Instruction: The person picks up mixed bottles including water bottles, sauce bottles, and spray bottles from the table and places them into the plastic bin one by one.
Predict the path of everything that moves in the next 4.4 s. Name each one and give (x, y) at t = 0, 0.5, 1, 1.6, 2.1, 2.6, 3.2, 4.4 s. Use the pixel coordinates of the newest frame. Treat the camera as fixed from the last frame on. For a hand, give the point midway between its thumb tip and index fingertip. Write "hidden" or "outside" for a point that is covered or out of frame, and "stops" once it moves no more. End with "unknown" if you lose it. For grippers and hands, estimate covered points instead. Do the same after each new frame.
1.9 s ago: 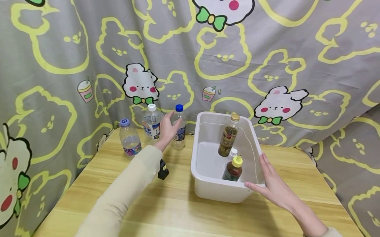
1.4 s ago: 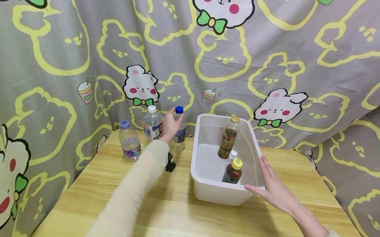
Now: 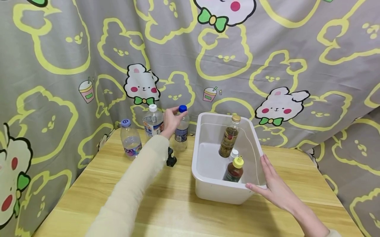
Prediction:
clear bottle with blue cap: (181, 129) (182, 124) (185, 116) (193, 103) (208, 104) (215, 112) (216, 124) (213, 134)
left hand: (184, 109) (185, 101) (189, 89) (200, 69) (216, 71) (223, 82) (223, 99) (220, 114)

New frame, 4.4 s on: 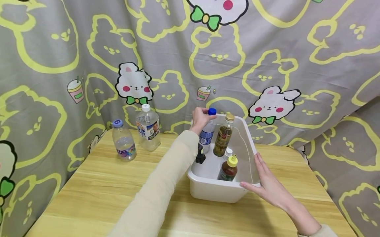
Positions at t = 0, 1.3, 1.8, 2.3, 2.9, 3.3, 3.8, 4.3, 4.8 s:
left hand: (214, 113) (210, 107) (202, 112) (183, 119) (160, 123) (147, 118) (142, 112) (145, 108) (147, 109)

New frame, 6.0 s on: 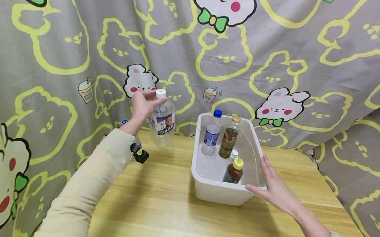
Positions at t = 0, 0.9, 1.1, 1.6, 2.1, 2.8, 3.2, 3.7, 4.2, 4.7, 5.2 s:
large clear bottle with white cap: (163, 120) (190, 111) (199, 111) (217, 119) (218, 130) (214, 145) (212, 149) stops
left hand: (162, 94) (194, 77) (204, 76) (224, 85) (226, 102) (221, 122) (219, 126) (220, 129) (220, 130) (220, 129) (213, 129)

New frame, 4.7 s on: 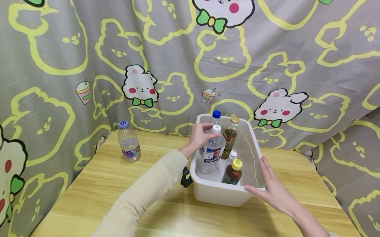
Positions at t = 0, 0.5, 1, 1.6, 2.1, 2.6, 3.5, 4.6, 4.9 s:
left hand: (219, 130) (212, 130) (195, 135) (166, 141) (141, 141) (122, 136) (122, 126) (127, 123) (133, 120)

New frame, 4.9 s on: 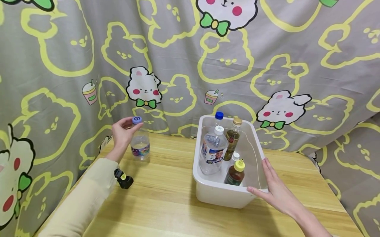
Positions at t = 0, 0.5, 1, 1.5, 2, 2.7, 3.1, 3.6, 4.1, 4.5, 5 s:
clear bottle with lavender cap: (140, 141) (148, 138) (163, 135) (185, 135) (205, 141) (217, 151) (217, 160) (214, 165) (215, 168) stops
left hand: (137, 120) (147, 116) (163, 110) (187, 108) (210, 111) (225, 127) (224, 137) (221, 148) (221, 153) (220, 155) (220, 157)

